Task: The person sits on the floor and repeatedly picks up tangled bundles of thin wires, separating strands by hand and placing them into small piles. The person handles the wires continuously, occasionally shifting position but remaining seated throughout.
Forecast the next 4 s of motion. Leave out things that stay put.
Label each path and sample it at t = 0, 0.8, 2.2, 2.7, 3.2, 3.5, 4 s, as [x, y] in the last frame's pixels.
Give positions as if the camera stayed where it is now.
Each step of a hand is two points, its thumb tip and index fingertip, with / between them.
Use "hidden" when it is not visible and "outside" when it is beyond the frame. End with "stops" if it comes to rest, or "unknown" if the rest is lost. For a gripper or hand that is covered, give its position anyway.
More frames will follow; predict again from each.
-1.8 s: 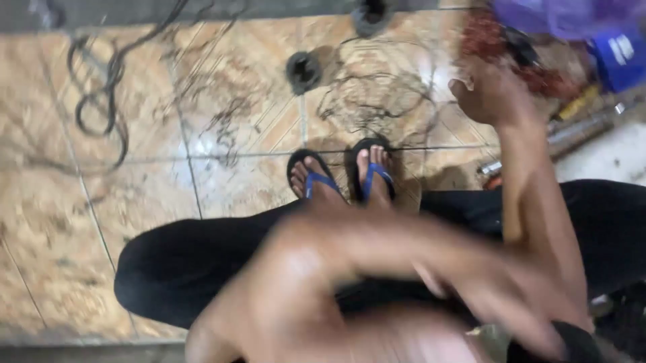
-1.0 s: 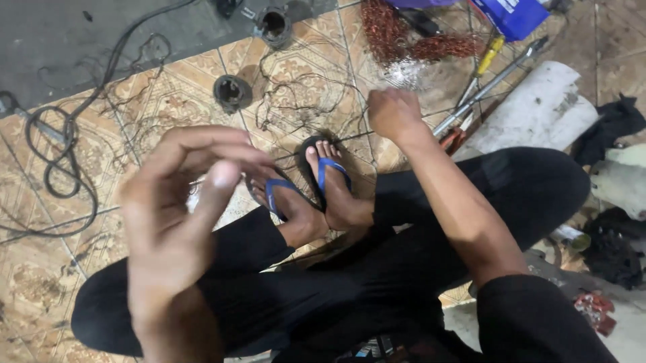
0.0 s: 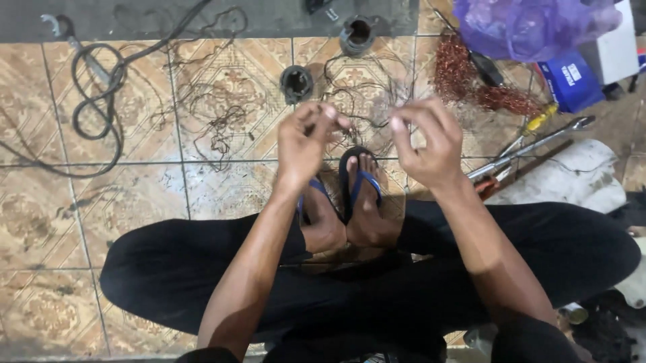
bundle of thin dark wire: [353, 106] [355, 115] [365, 140] [291, 102] [287, 111] [289, 116] [279, 118]
left hand: [333, 110]/[337, 114] [340, 120]/[329, 94] [355, 155]/[355, 133] [291, 110]/[285, 88] [294, 115]/[287, 110] [299, 114]/[285, 112] [290, 123]/[274, 118]
right hand: [388, 120]/[386, 111] outside/[622, 97] unknown

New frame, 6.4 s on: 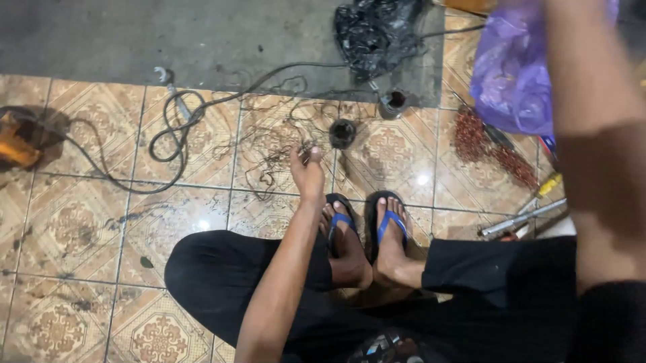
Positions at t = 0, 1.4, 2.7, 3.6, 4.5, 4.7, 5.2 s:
bundle of thin dark wire: [303, 146] [334, 116] [403, 127] [394, 142] [318, 136] [328, 140] [385, 155]
left hand: [314, 149]/[301, 141] [337, 122]/[334, 104] [371, 125]/[387, 124] [394, 139]/[403, 125] [291, 118]/[316, 143] [311, 111]/[331, 141] [389, 145]/[387, 175]
right hand: [462, 18]/outside [426, 160]/[427, 139] [437, 139]/[435, 119] [395, 166]/[402, 151] [369, 192]/[359, 187] [388, 181]/[377, 176] [412, 154]/[412, 141]

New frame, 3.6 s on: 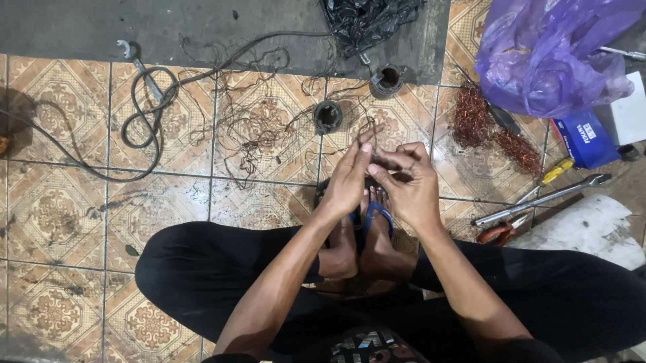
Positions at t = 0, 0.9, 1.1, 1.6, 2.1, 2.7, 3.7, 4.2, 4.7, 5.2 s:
bundle of thin dark wire: [367, 143] [277, 138] [289, 143] [358, 157] [355, 152] [352, 141] [359, 145] [308, 149] [321, 153] [330, 159]
left hand: [365, 143]/[379, 123] [242, 120]/[272, 150] [265, 112]/[290, 147] [361, 147]/[359, 179] [342, 126]/[364, 155] [317, 128]/[349, 135] [369, 141]/[375, 150] [284, 121]/[308, 152] [327, 123]/[331, 165] [340, 141]/[343, 184]
right hand: [369, 170]/[378, 152] [339, 199]/[329, 192] [361, 187]/[349, 180] [389, 156]/[390, 140] [430, 147]/[407, 122] [404, 149]/[412, 131] [377, 167]/[366, 156] [333, 198]/[334, 175] [350, 180]/[356, 173] [377, 153]/[373, 135]

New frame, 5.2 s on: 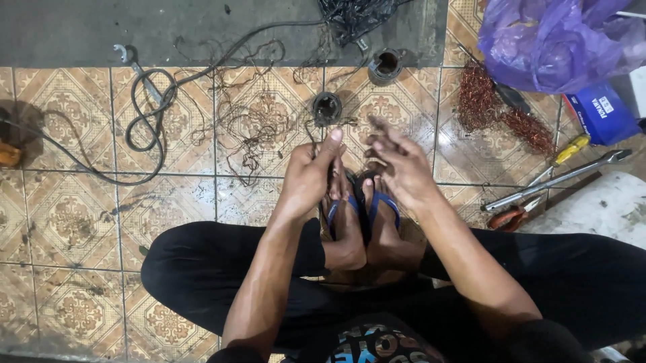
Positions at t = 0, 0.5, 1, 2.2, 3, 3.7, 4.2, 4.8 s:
bundle of thin dark wire: [325, 153] [347, 162] [378, 151] [386, 159] [383, 156] [384, 159] [375, 152] [326, 141]
left hand: [335, 134]/[340, 179] [350, 138]/[368, 163] [382, 160]/[383, 179] [393, 182]/[373, 213] [370, 184]/[364, 183] [388, 187]/[370, 178] [384, 176]/[368, 181] [351, 151]/[342, 181]
right hand: [376, 144]/[372, 125] [390, 156]/[401, 115] [394, 148]/[408, 115] [392, 156]/[393, 145] [369, 154]/[382, 140] [390, 151]/[394, 137] [403, 134]/[405, 122] [427, 120]/[425, 106]

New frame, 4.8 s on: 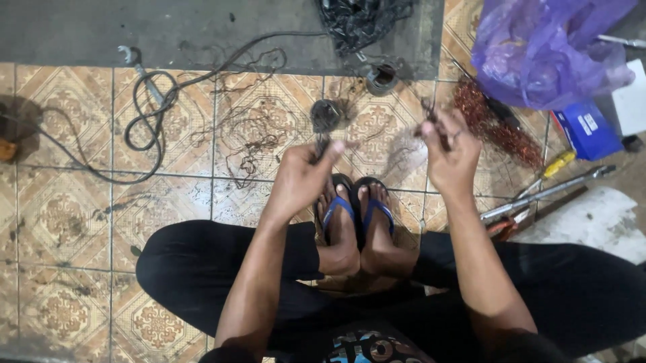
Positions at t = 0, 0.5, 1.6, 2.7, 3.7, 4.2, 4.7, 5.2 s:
bundle of thin dark wire: [325, 143] [297, 131] [243, 132] [368, 152] [361, 149] [336, 150] [332, 148] [329, 155]
left hand: [349, 152]/[339, 182] [293, 118]/[323, 118] [252, 124]/[281, 153] [385, 169]/[374, 199] [375, 163]/[357, 201] [361, 158]/[355, 184] [371, 151]/[365, 148] [347, 151]/[365, 169]
right hand: [422, 126]/[420, 113] [361, 177]/[344, 170] [350, 171]/[351, 173] [383, 151]/[386, 140] [385, 150]/[383, 139] [416, 137]/[410, 128] [381, 155]/[389, 131] [383, 154]/[372, 142]

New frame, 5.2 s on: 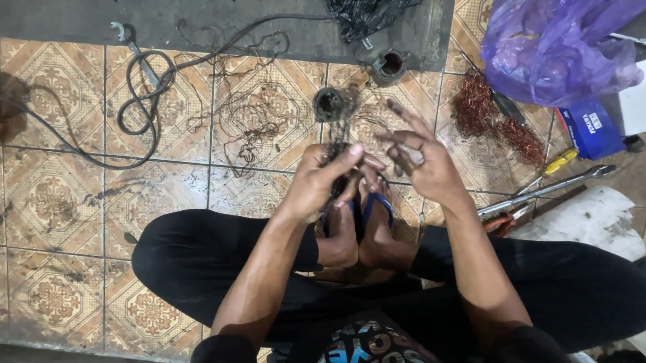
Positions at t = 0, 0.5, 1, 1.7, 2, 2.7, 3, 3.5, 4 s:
bundle of thin dark wire: [338, 146] [313, 130] [346, 142] [367, 156] [383, 158] [399, 163] [405, 164] [411, 162] [291, 118]
left hand: [358, 142]/[375, 161] [331, 121]/[351, 118] [388, 150]/[380, 149] [394, 179]/[376, 204] [398, 185]/[378, 211] [407, 196]/[380, 216] [410, 200]/[379, 220] [412, 198]/[388, 215] [316, 126]/[330, 163]
right hand: [392, 146]/[381, 134] [389, 159]/[390, 162] [377, 156]/[371, 171] [408, 148]/[399, 138] [419, 155]/[418, 141] [409, 153]/[421, 125] [407, 157]/[409, 125] [413, 152]/[418, 134] [375, 149]/[366, 157]

